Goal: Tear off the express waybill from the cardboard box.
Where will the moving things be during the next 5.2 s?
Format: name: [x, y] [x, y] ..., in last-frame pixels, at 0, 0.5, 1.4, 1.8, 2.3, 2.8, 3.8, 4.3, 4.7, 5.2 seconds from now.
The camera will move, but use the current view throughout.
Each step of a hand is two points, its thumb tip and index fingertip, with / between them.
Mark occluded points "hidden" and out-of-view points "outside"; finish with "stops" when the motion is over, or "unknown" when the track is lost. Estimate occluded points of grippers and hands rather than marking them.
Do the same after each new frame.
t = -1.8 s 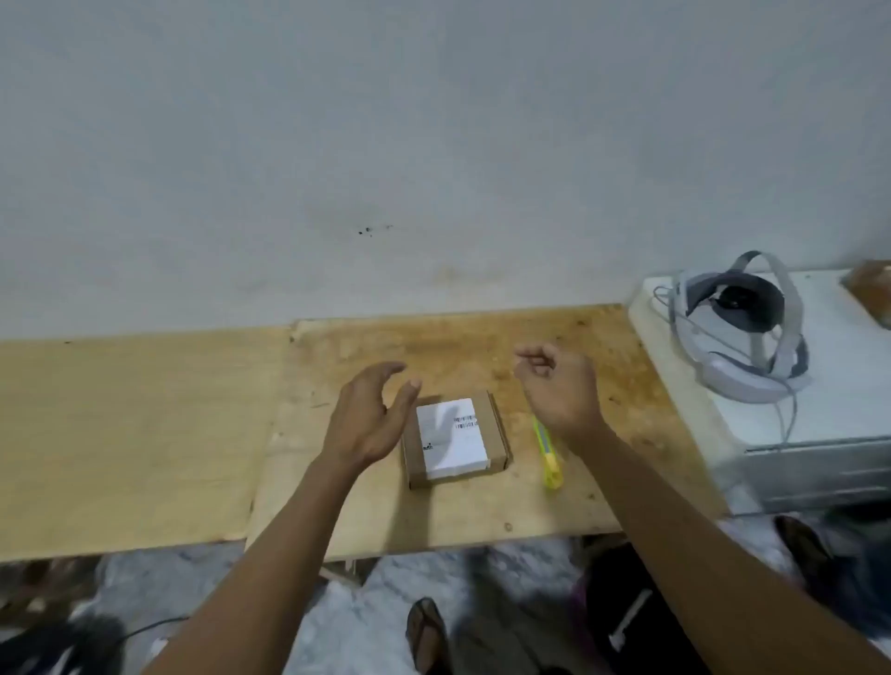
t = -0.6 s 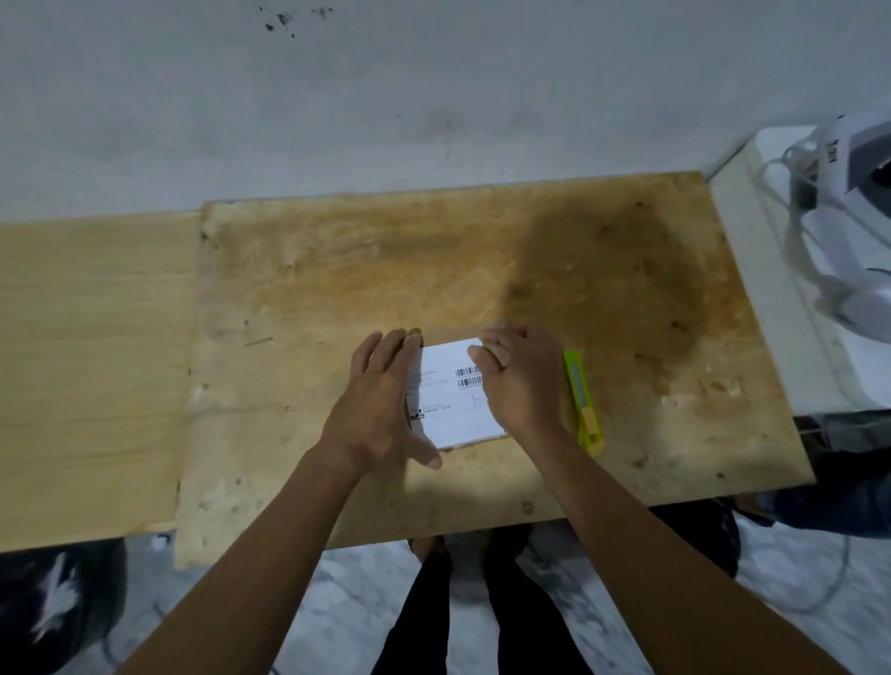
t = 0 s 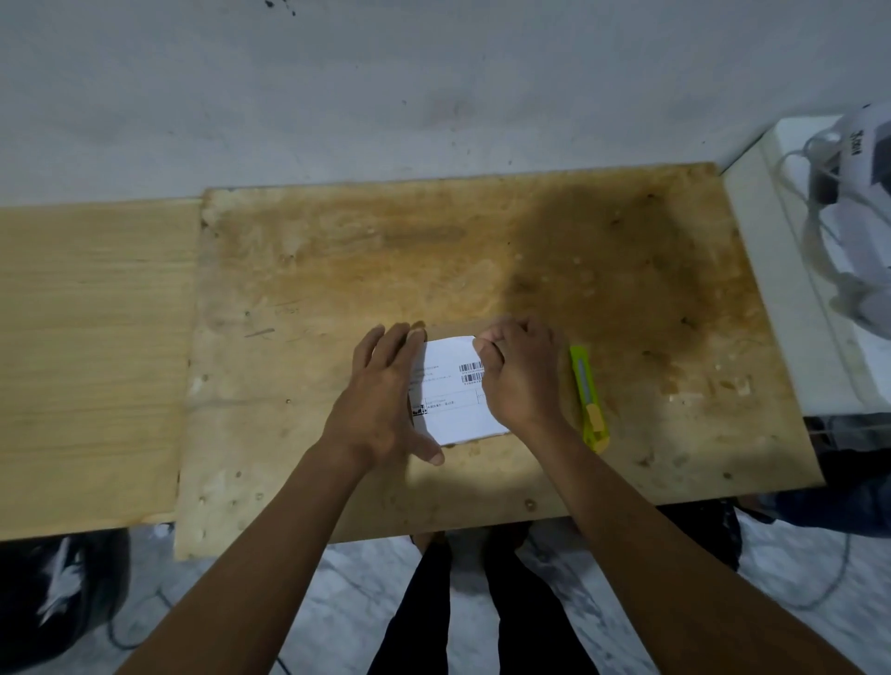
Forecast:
white paper waybill: [459, 390] [458, 390] [455, 396] [455, 396] [453, 399] [457, 414] [456, 409] [457, 427] [469, 435] [469, 436]
left hand: [448, 460]/[413, 325] [449, 460]/[408, 325] [437, 462]/[401, 330] [433, 463]/[393, 328] [426, 460]/[388, 329] [420, 466]/[395, 330] [419, 464]/[393, 330] [420, 468]/[396, 333] [417, 475]/[397, 337] [416, 475]/[400, 338]
right hand: [486, 346]/[486, 350] [490, 341]/[490, 347] [477, 353]/[481, 359] [464, 357]/[464, 336] [460, 356]/[464, 362] [472, 381]/[479, 387] [478, 401]/[480, 367] [477, 403]/[483, 406] [490, 418]/[494, 422] [491, 412]/[491, 420]

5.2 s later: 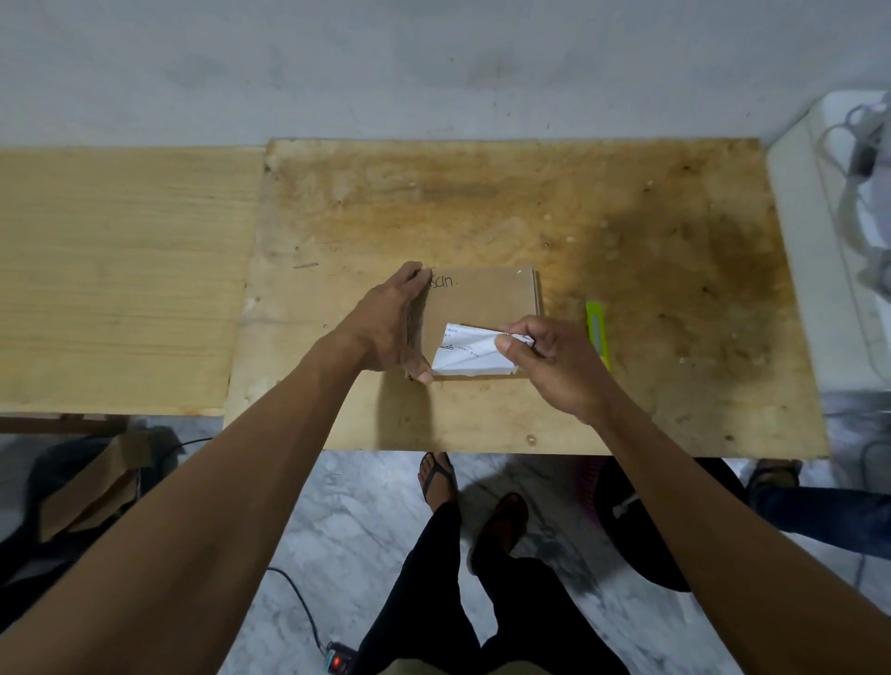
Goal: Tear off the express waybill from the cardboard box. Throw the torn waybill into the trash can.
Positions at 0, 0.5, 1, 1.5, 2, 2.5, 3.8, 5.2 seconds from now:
small brown cardboard box: [475, 320] [475, 322] [478, 320] [477, 319] [480, 321] [511, 312] stops
white paper waybill: [477, 349] [477, 364] [490, 361] [511, 347] [541, 325] [645, 313] outside outside
left hand: [429, 391]/[428, 275] [432, 388]/[426, 274] [431, 387]/[424, 273] [433, 392]/[425, 274] [449, 389]/[429, 278] [637, 281]/[623, 278] outside outside
right hand: [501, 340]/[501, 348] [498, 356]/[499, 357] [525, 357]/[516, 349] [554, 347]/[539, 348] [589, 321]/[586, 308] [696, 328]/[692, 321] outside outside

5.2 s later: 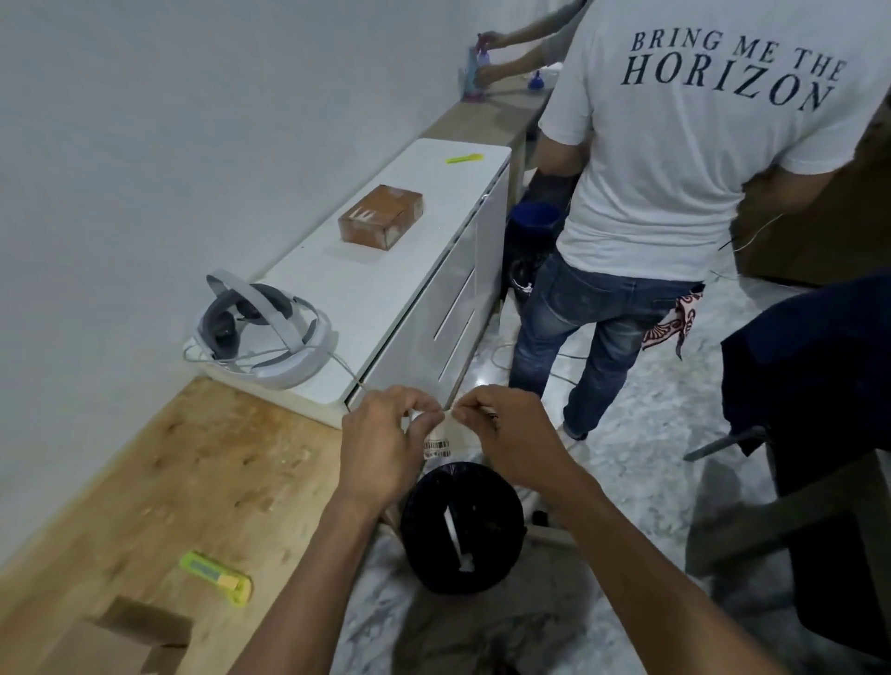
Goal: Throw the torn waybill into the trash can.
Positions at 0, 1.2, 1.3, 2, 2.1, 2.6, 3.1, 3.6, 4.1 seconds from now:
white paper waybill: [444, 436] [392, 411] [389, 416] [429, 436] [440, 419] [462, 385] [477, 463] [475, 476] [474, 488]
left hand: [438, 412]/[439, 416] [368, 387]/[380, 397] [375, 397]/[379, 405] [418, 414]/[417, 418] [428, 403]/[426, 407] [414, 387]/[414, 387] [409, 444]/[406, 450] [419, 457]/[406, 469] [435, 447]/[421, 446]
right hand: [455, 410]/[456, 414] [415, 401]/[421, 392] [413, 408]/[426, 390] [416, 439]/[424, 425] [442, 426]/[440, 416] [468, 389]/[468, 374] [489, 447]/[485, 453] [472, 457]/[482, 457] [470, 447]/[479, 446]

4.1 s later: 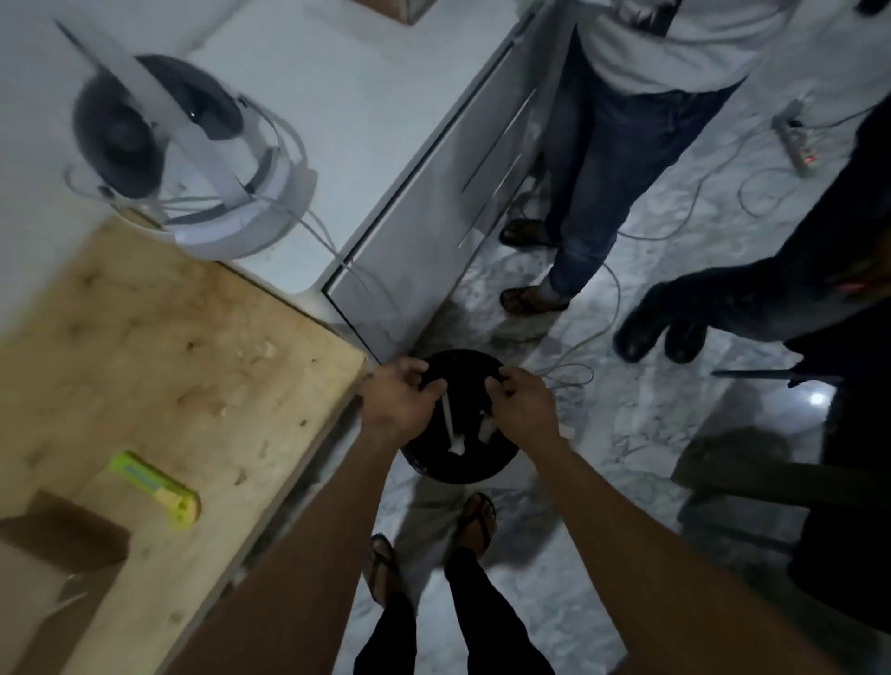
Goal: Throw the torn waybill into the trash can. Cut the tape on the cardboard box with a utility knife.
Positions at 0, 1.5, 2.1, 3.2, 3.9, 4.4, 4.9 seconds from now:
small brown cardboard box: [49, 585] outside [6, 609] [21, 605] [10, 610] stops
yellow-green utility knife: [156, 487] [143, 482] [178, 469] [98, 495] [86, 497] [86, 504] [78, 508]
left hand: [444, 379]/[425, 369] outside [45, 647]/outside [44, 653]/outside [32, 643]/outside [19, 649]/outside [23, 647]/outside
right hand: [491, 378]/[502, 372] [100, 534]/[110, 517] [137, 508]/[149, 485] [27, 544]/[35, 548] [8, 547]/[9, 523] [5, 552]/outside outside

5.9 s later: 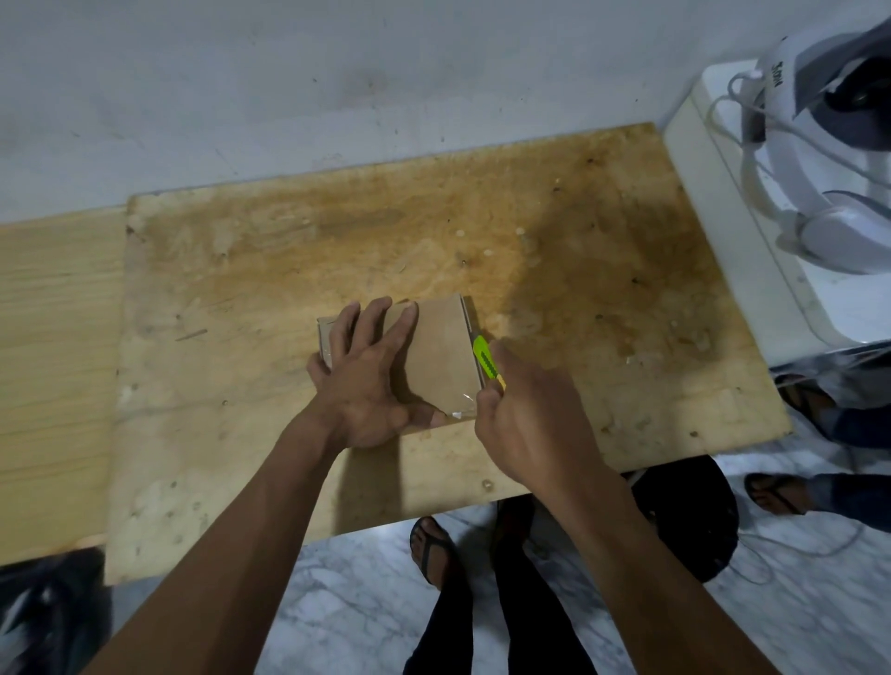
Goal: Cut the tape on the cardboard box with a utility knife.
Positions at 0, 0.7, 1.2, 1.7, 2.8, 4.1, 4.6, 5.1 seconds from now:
small brown cardboard box: [402, 365] [402, 367] [405, 367] [404, 368] [398, 370] [441, 387] stops
yellow-green utility knife: [489, 363] [499, 434] [502, 453] [522, 425] [448, 286] [413, 302] [406, 308] [411, 309]
left hand: [447, 424]/[414, 303] [444, 421]/[411, 302] [445, 422]/[412, 303] [444, 422]/[409, 303] [405, 389]/[329, 390] [462, 402]/[391, 345] stops
right hand: [489, 372]/[490, 323] [501, 466]/[496, 397] [508, 494]/[505, 436] [521, 441]/[516, 394] [455, 297]/[458, 290] [441, 302]/[403, 283] [432, 301]/[384, 282] [440, 298]/[392, 285]

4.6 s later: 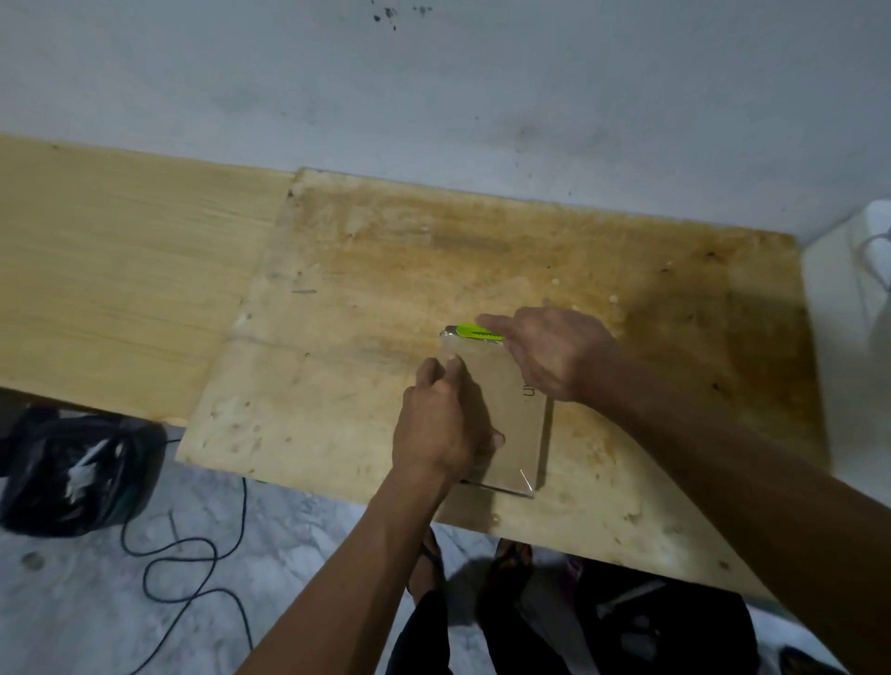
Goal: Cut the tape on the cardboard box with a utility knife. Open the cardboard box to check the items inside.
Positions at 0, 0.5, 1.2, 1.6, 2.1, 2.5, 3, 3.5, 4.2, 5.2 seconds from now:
small brown cardboard box: [487, 415] [487, 415] [492, 413] [507, 418] [499, 417] [492, 415] [492, 417] [489, 406] [480, 405] [479, 395]
yellow-green utility knife: [482, 334] [485, 337] [567, 352] [602, 362] [630, 376] [626, 397] [637, 420] stops
left hand: [501, 440]/[455, 358] [501, 438]/[456, 361] [500, 441]/[456, 363] [507, 434]/[470, 363] [500, 433]/[472, 357] [491, 433]/[481, 311] [494, 422]/[496, 320] [479, 391]/[450, 334] [434, 391]/[416, 383] [460, 452]/[423, 402]
right hand: [507, 336]/[471, 305] [514, 336]/[477, 311] [594, 342]/[555, 322] [634, 363]/[594, 333] [639, 389]/[638, 374] [631, 420]/[639, 409] [535, 482]/[557, 472] [525, 440]/[554, 422] [533, 431]/[534, 436] [486, 467]/[511, 468]

